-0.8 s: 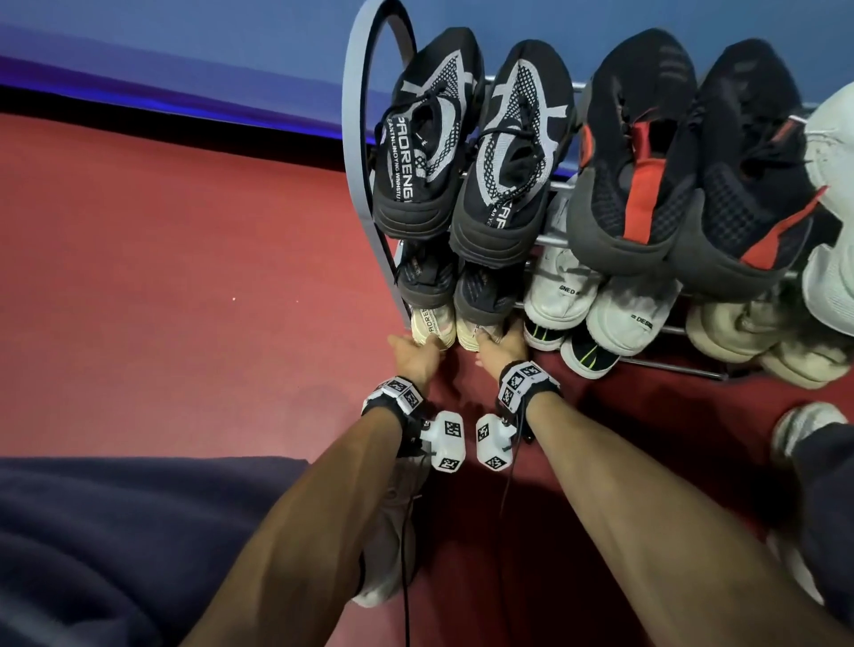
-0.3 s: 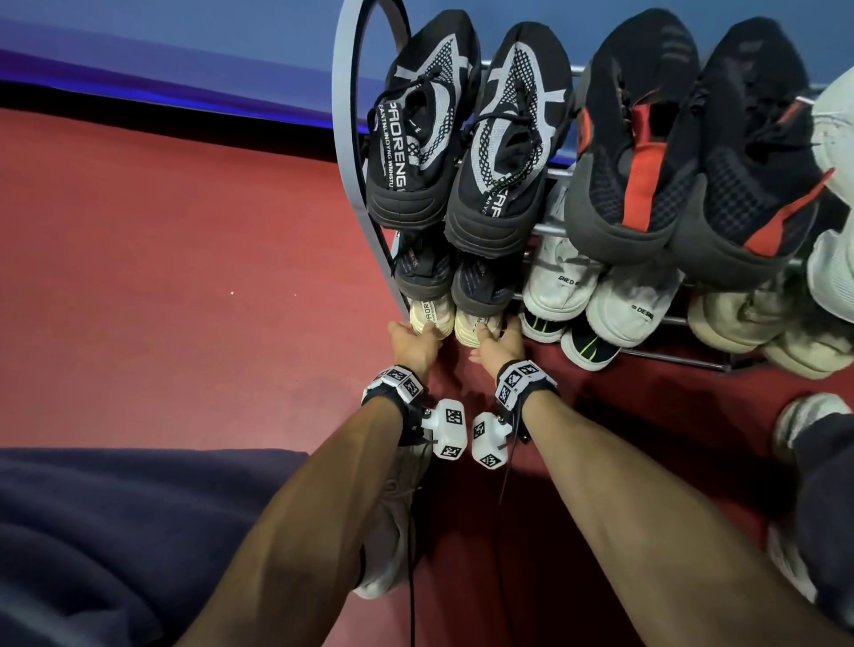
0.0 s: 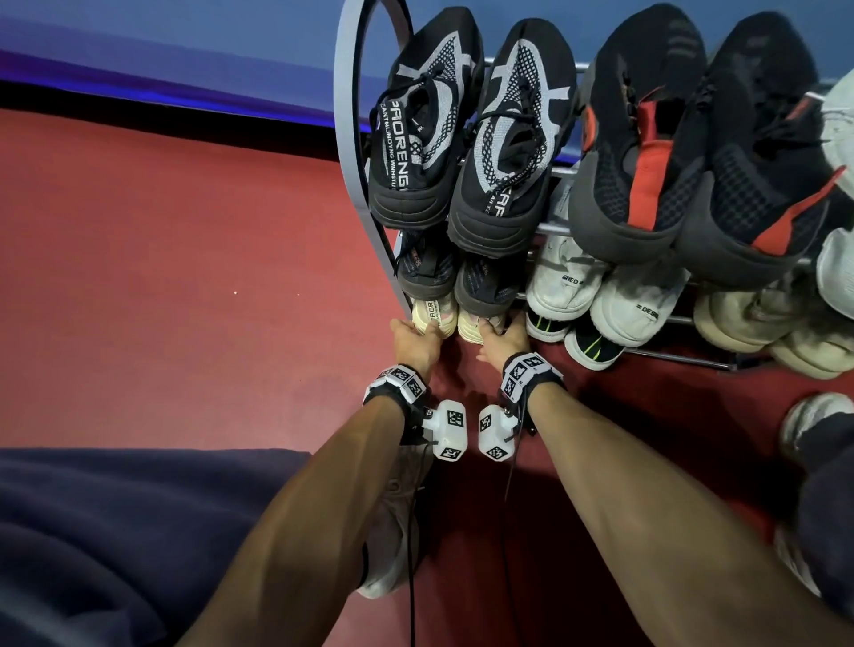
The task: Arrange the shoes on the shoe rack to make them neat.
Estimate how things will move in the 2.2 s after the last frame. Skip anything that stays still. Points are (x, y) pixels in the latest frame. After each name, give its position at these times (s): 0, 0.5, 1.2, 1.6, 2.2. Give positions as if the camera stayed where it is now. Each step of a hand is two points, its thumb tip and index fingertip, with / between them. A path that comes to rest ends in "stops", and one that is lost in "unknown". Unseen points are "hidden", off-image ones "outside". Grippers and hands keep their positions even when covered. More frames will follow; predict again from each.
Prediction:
left hand: (433, 319)/(417, 327) (433, 316)/(410, 316) (559, 325)/(533, 334) (534, 321)/(522, 327) (534, 335)/(523, 339)
right hand: (477, 323)/(506, 308) (489, 327)/(502, 319) (597, 338)/(628, 332) (599, 354)/(616, 337) (603, 349)/(624, 329)

